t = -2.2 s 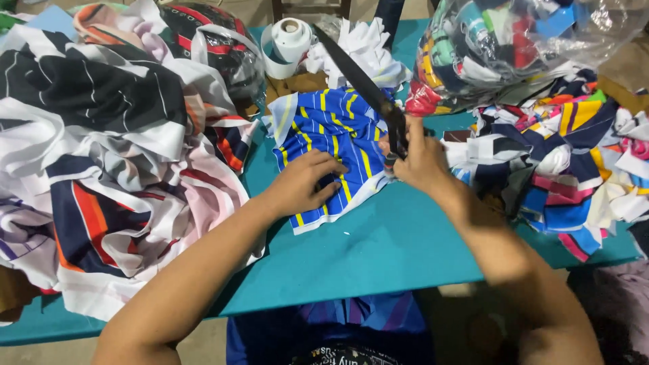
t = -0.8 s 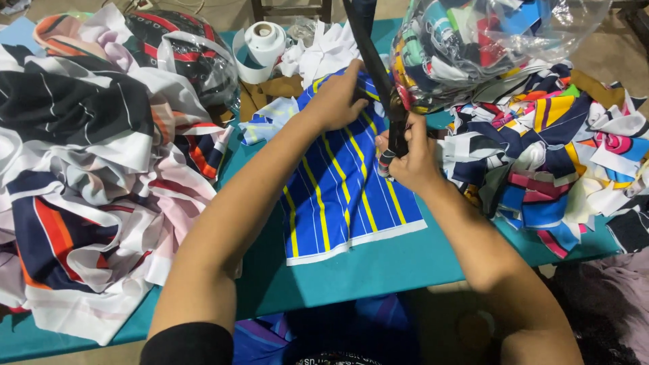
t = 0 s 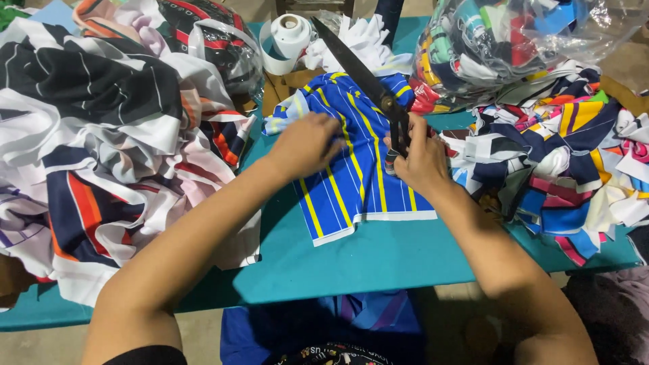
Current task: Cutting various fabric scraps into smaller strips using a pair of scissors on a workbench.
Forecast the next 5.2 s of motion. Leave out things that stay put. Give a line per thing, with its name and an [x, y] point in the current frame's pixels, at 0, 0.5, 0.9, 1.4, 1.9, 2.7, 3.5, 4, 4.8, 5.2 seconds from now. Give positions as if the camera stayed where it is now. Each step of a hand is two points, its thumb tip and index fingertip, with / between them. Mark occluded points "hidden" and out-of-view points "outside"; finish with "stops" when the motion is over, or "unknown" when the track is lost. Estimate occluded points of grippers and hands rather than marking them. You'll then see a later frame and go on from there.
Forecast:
large black tailor's scissors: [385, 101] [365, 107] [379, 99] [368, 102] [360, 111] [375, 107] [356, 125] [379, 102] [358, 175] [359, 205]
blue fabric with yellow stripes: [357, 152] [351, 148] [349, 143] [347, 139] [342, 143] [340, 133] [347, 115] [347, 124] [348, 113] [348, 111]
left hand: [340, 145]/[336, 136] [318, 153]/[287, 143] [319, 174]/[295, 151] [317, 160]/[303, 108] [294, 155]/[320, 153] [307, 167]/[332, 163] [313, 143]/[326, 132] [324, 156]/[347, 158] [304, 119]/[294, 90] [301, 120]/[293, 88]
right hand: [386, 140]/[401, 119] [398, 156]/[394, 120] [405, 151]/[405, 115] [396, 158]/[397, 125] [399, 155]/[394, 122] [411, 152]/[406, 116] [386, 165]/[380, 131] [392, 147]/[401, 118] [387, 208]/[360, 182] [405, 247]/[360, 225]

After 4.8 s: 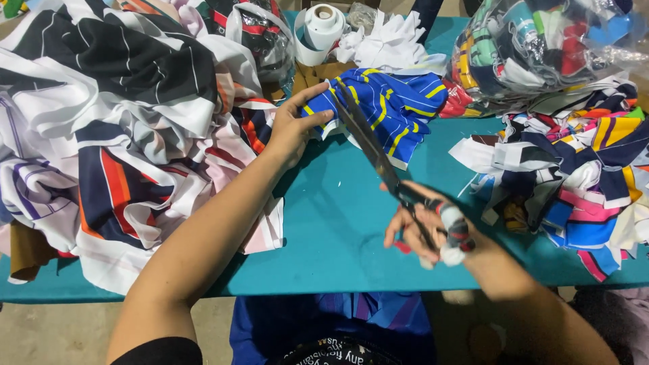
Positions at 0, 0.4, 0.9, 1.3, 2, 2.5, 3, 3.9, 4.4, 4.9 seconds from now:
large black tailor's scissors: [386, 174] [384, 205] [366, 189] [361, 184] [359, 189] [360, 194] [359, 186] [358, 186] [379, 207] [411, 87]
left hand: [335, 114]/[326, 83] [331, 115]/[324, 82] [337, 132]/[338, 90] [338, 144]/[336, 88] [338, 143]/[342, 92] [336, 130]/[341, 96] [339, 146]/[343, 90] [340, 146]/[343, 90] [326, 103]/[334, 96] [320, 142]/[337, 120]
right hand: [415, 211]/[387, 182] [428, 251]/[383, 225] [387, 237]/[363, 208] [370, 225]/[358, 206] [358, 234]/[352, 209] [361, 247]/[357, 216] [361, 232]/[354, 213] [354, 234]/[350, 209] [391, 275]/[391, 222] [385, 141]/[417, 96]

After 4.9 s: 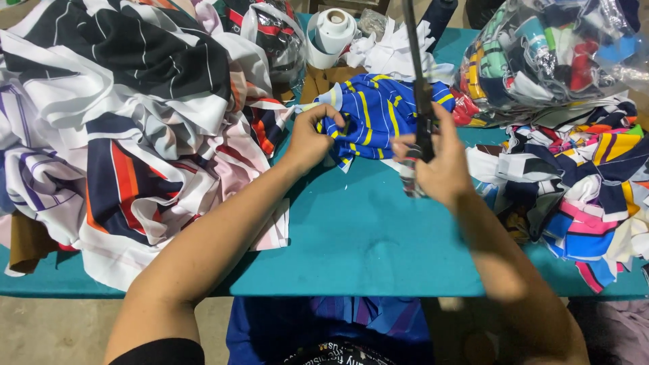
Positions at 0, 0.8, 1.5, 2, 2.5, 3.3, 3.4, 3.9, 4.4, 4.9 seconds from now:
large black tailor's scissors: [422, 96] [435, 96] [431, 90] [439, 88] [401, 105] [394, 107] [395, 103] [408, 102] [423, 95] [405, 112]
blue fabric with yellow stripes: [377, 115] [385, 117] [382, 112] [378, 120] [378, 136] [357, 141] [359, 139] [381, 130] [378, 127] [383, 127]
left hand: [328, 146]/[346, 125] [336, 140]/[358, 109] [341, 143]/[361, 138] [349, 149]/[360, 125] [348, 221]/[370, 216] [333, 138]/[301, 124] [320, 134]/[310, 126] [356, 137]/[359, 85] [368, 130]/[380, 125] [360, 151]/[372, 150]
right hand: [394, 148]/[427, 105] [413, 138]/[445, 108] [412, 138]/[446, 106] [415, 139]/[453, 103] [400, 161]/[413, 111] [382, 157]/[407, 116] [383, 154]/[409, 112] [390, 150]/[418, 111] [403, 143]/[437, 103] [389, 163]/[405, 117]

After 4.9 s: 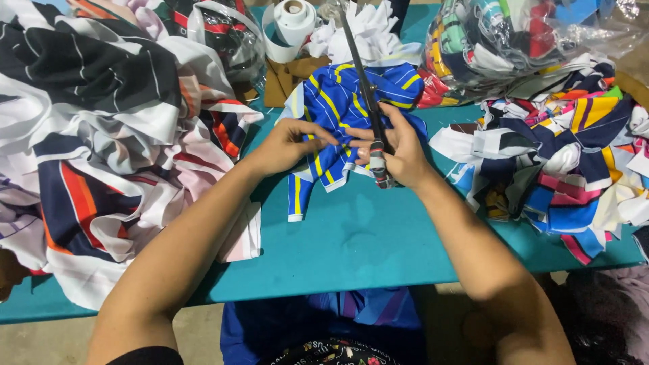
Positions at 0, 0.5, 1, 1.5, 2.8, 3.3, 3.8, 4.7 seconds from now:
large black tailor's scissors: [369, 98] [362, 111] [375, 100] [389, 95] [382, 90] [390, 85] stops
blue fabric with yellow stripes: [347, 117] [336, 126] [337, 118] [336, 120] [341, 120] [344, 118] [343, 118] [341, 111]
left hand: [326, 143]/[339, 141] [312, 113]/[312, 85] [294, 96]/[305, 74] [312, 120]/[320, 89] [309, 120]/[322, 103] [311, 133]/[333, 108] [308, 119]/[330, 108] [331, 138]/[344, 133]
right hand: [358, 153]/[371, 104] [398, 150]/[361, 125] [383, 131]/[363, 124] [348, 160]/[388, 105] [359, 143]/[388, 101] [375, 146]/[393, 94] [380, 149]/[393, 94] [375, 144]/[394, 91]

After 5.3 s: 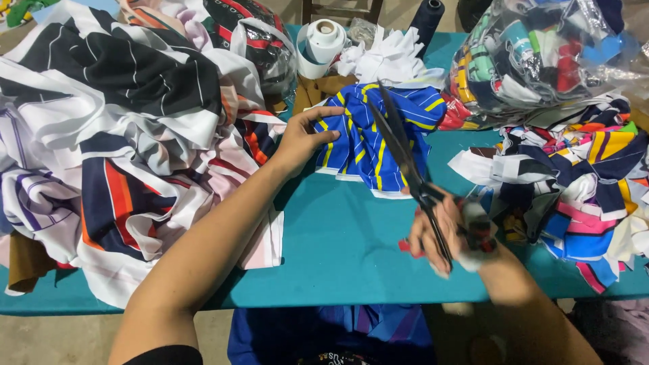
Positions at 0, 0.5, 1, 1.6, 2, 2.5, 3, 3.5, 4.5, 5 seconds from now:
large black tailor's scissors: [409, 170] [390, 211] [372, 193] [360, 191] stops
left hand: [342, 134]/[346, 106] [339, 137]/[340, 105] [340, 145]/[338, 101] [340, 148]/[336, 98] [340, 150]/[336, 97] [335, 130]/[337, 101] [336, 143]/[336, 98] [339, 148]/[338, 97] [343, 152]/[338, 93] [341, 140]/[336, 92]
right hand: [448, 195]/[404, 195] [441, 243]/[392, 227] [407, 237]/[371, 218] [372, 235]/[356, 211] [365, 242]/[355, 212] [357, 241]/[351, 214] [362, 242]/[353, 215] [360, 242]/[353, 214] [360, 240]/[354, 217] [354, 240]/[352, 216]

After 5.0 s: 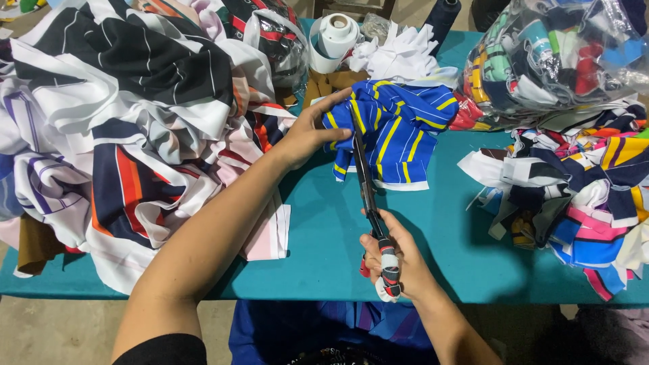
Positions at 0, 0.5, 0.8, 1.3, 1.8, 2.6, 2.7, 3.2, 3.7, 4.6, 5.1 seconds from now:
large black tailor's scissors: [367, 189] [367, 190] [367, 190] [368, 190] [367, 190] [367, 189] [368, 189] [372, 202] [450, 124] [434, 83] [405, 92]
blue fabric with yellow stripes: [390, 129] [388, 128] [389, 129] [388, 129] [387, 129] [387, 128] [387, 127] [386, 128] [389, 128] [386, 130] [379, 136]
left hand: [352, 135]/[349, 87] [349, 125]/[346, 88] [348, 131]/[348, 88] [350, 143]/[353, 89] [347, 145]/[352, 90] [349, 157]/[354, 90] [349, 159]/[353, 91] [320, 91]/[340, 98] [349, 126]/[358, 118] [352, 147]/[361, 116] [358, 159]/[375, 152]
right hand: [362, 237]/[360, 213] [371, 238]/[361, 217] [372, 237]/[362, 217] [373, 237]/[363, 216] [369, 235]/[361, 216] [367, 235]/[360, 214] [369, 234]/[362, 214] [371, 261]/[368, 220] [413, 168]/[452, 122] [422, 137]/[458, 92] [387, 134]/[413, 97]

